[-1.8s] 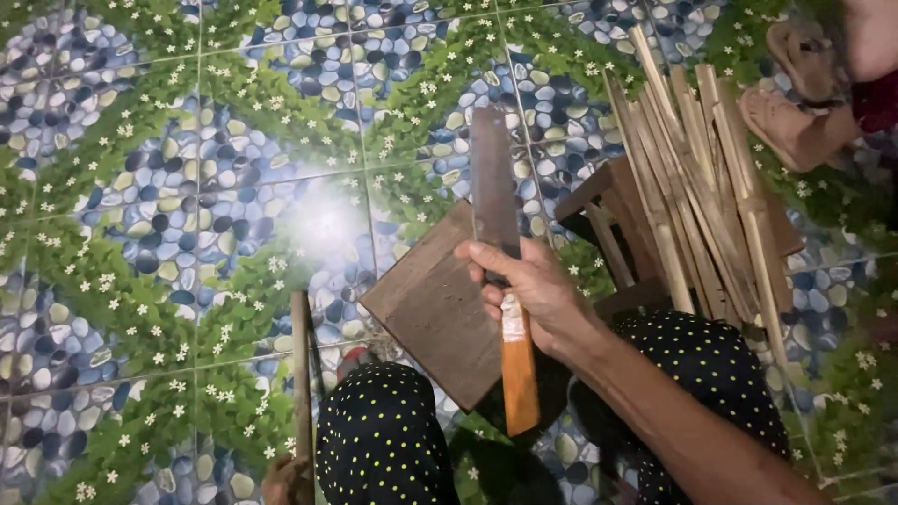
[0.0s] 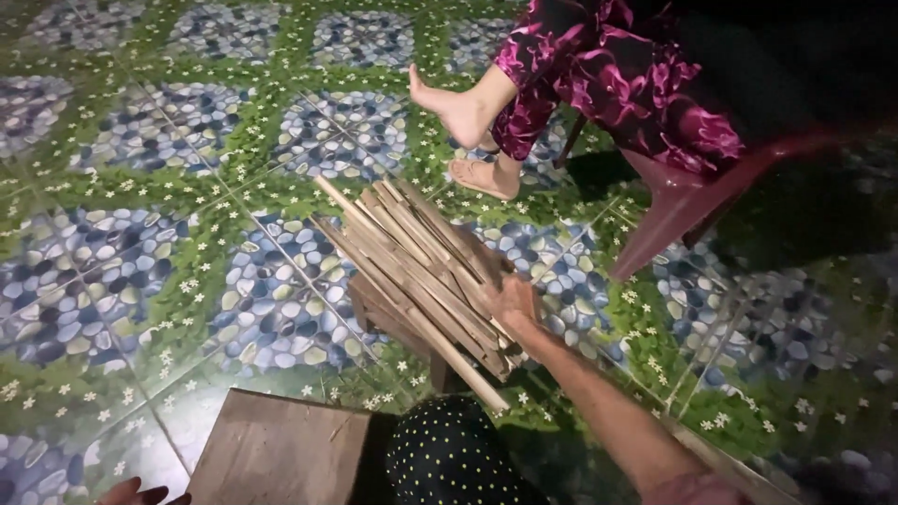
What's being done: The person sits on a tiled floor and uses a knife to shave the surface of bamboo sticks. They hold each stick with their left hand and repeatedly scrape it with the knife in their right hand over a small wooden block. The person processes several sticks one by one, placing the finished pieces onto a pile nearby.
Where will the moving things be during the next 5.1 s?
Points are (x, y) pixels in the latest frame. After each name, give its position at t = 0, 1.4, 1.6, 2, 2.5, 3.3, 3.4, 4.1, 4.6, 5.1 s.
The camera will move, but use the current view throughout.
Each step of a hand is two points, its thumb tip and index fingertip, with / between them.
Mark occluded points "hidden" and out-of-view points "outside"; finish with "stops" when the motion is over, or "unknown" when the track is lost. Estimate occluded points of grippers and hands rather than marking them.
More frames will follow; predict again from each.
knife with orange handle: hidden hidden (472, 244) (244, 416) outside (204, 474) (184, 483) (265, 480) (307, 500) outside
split bamboo stick: (455, 254) (471, 271) (428, 230) (165, 405) outside outside outside outside outside outside
right hand: (479, 295)/(499, 288) (487, 284)/(501, 294) (439, 241)/(458, 257) (185, 416)/(236, 447) outside (141, 497)/(180, 504) outside (215, 464)/(234, 409) (259, 492)/(282, 458) (273, 497)/outside

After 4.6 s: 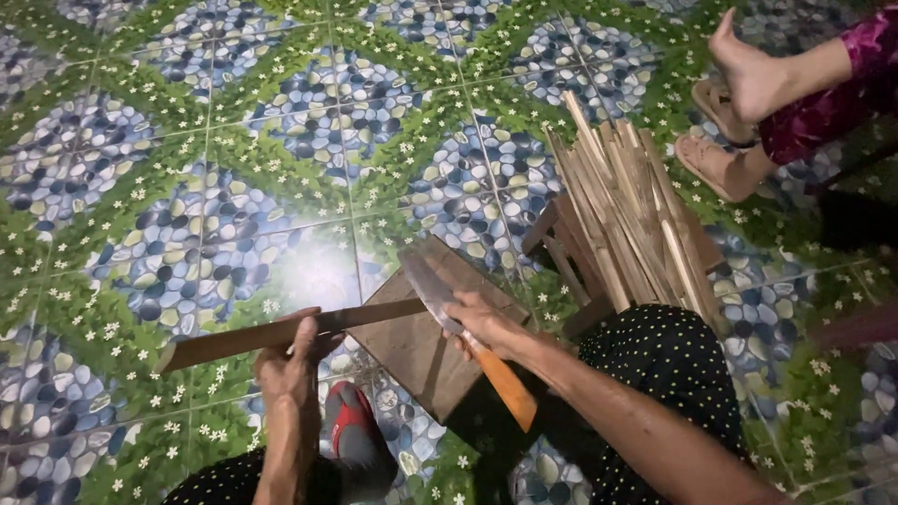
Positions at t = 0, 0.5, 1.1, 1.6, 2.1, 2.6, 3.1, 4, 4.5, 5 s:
knife with orange handle: (464, 334) (465, 352) (453, 348) (422, 362) (462, 343) (454, 354) (447, 358) (443, 360) (455, 344) (441, 356)
left hand: (304, 327)/(304, 320) (275, 329)/(273, 324) (293, 327)/(292, 324) (298, 326)/(295, 317) (300, 331)/(286, 321) (246, 331)/(254, 334) (280, 325)/(267, 326) (284, 327)/(275, 325) (292, 317)/(289, 328) (292, 321)/(290, 346)
right hand: (443, 306)/(454, 297) (442, 318)/(443, 330) (434, 311)/(434, 318) (399, 335)/(397, 348) (441, 310)/(444, 324) (435, 317)/(438, 331) (424, 328)/(422, 338) (416, 329)/(414, 339) (438, 313)/(438, 320) (421, 321)/(426, 332)

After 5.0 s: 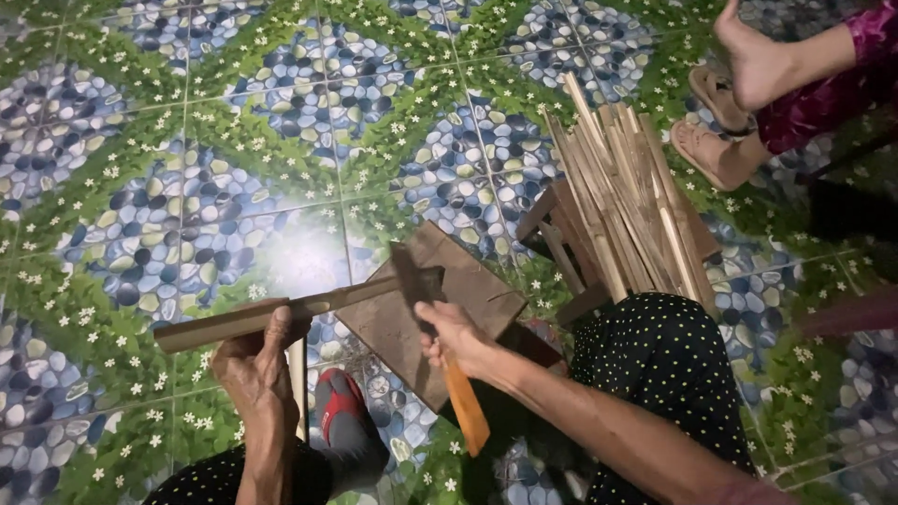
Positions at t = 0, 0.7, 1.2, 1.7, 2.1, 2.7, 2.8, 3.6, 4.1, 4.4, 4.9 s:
knife with orange handle: (438, 345) (422, 352) (424, 345) (428, 352) (422, 295) (428, 290) (446, 274) (461, 266) (439, 282) (453, 288) (467, 330)
split bamboo stick: (303, 307) (308, 306) (308, 304) (309, 307) (307, 319) (406, 317) (419, 294) (378, 265) (368, 277) (306, 300) (298, 314)
left hand: (282, 310)/(281, 335) (292, 306)/(289, 308) (282, 313)/(278, 351) (289, 310)/(280, 357) (286, 302)/(294, 305) (342, 270)/(364, 280) (377, 278)/(390, 281) (360, 293)/(354, 278) (336, 297)/(336, 287) (288, 301)/(289, 289) (276, 315)/(275, 304)
right hand: (417, 309)/(422, 321) (400, 314)/(401, 328) (406, 311)/(411, 326) (401, 318)/(405, 329) (399, 299)/(408, 303) (399, 297)/(399, 286) (415, 265)/(417, 258) (439, 230)/(441, 225) (413, 265)/(418, 265) (430, 264)/(432, 268) (454, 297)/(453, 305)

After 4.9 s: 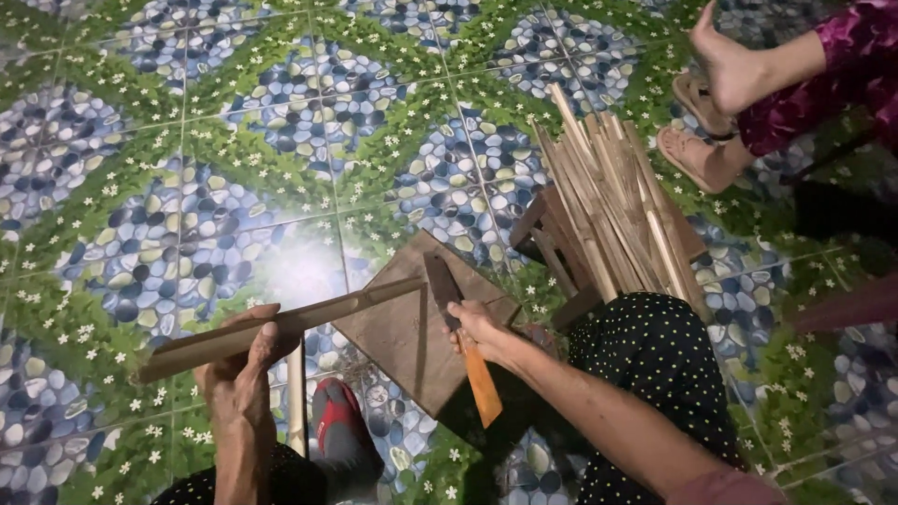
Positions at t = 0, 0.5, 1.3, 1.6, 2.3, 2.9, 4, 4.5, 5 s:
knife with orange handle: (462, 337) (445, 345) (439, 344) (437, 349) (425, 347) (448, 342) (427, 362) (435, 351) (530, 256)
split bamboo stick: (292, 323) (289, 323) (290, 324) (293, 324) (297, 323) (296, 319) (299, 325) (326, 301) (343, 301)
left hand: (271, 324)/(270, 314) (269, 324)/(266, 318) (277, 324)/(272, 315) (282, 322)/(283, 315) (293, 331)/(294, 316) (295, 326)/(279, 310) (300, 322)/(285, 316) (322, 301)/(307, 299) (317, 301)/(312, 304)
right hand: (448, 305)/(447, 312) (428, 310)/(433, 320) (420, 308)/(422, 314) (412, 315)/(411, 321) (398, 318)/(410, 330) (428, 311)/(433, 322) (408, 327)/(414, 337) (417, 307)/(421, 318) (541, 217)/(518, 244)

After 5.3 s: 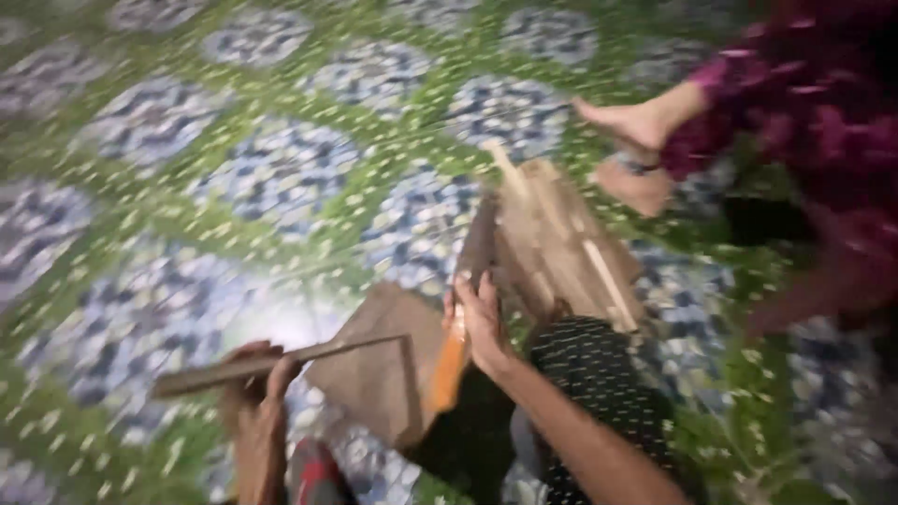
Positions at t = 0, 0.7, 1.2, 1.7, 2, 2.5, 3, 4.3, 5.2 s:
knife with orange handle: (466, 299) (403, 404) (414, 411) (407, 390) (398, 360) (407, 359) (405, 376) (419, 403) (396, 419)
split bamboo stick: (283, 361) (264, 375) (274, 380) (264, 377) (269, 380) (243, 383) (244, 382) (230, 393) (233, 391)
left hand: (286, 359)/(266, 350) (255, 383)/(242, 376) (286, 379)/(273, 375) (284, 368)/(274, 375) (266, 372)/(265, 359) (224, 393)/(221, 388) (237, 386)/(219, 375) (233, 389)/(213, 389) (235, 385)/(214, 389)
right hand: (456, 281)/(459, 285) (378, 369)/(383, 379) (388, 376)/(395, 379) (384, 359)/(392, 360) (374, 361)/(390, 333) (381, 340)/(384, 333) (383, 351)/(383, 349) (400, 371)/(402, 371) (375, 383)/(384, 388)

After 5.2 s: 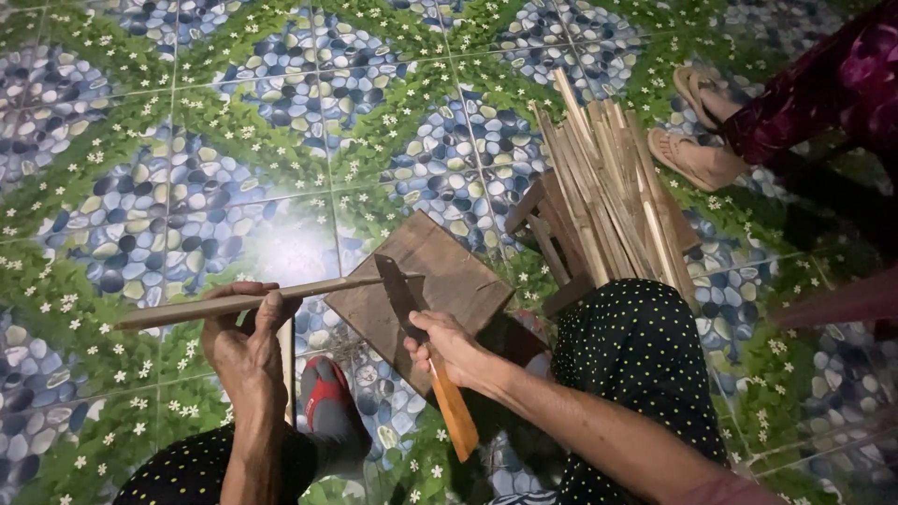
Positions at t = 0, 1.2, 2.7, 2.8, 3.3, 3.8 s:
split bamboo stick: (275, 296) (273, 295) (289, 301) (294, 302) stops
left hand: (278, 291)/(258, 291) (275, 288)/(258, 293) (292, 294)/(289, 298) (295, 296)/(290, 299) (315, 296)/(299, 293) (314, 294)/(301, 294)

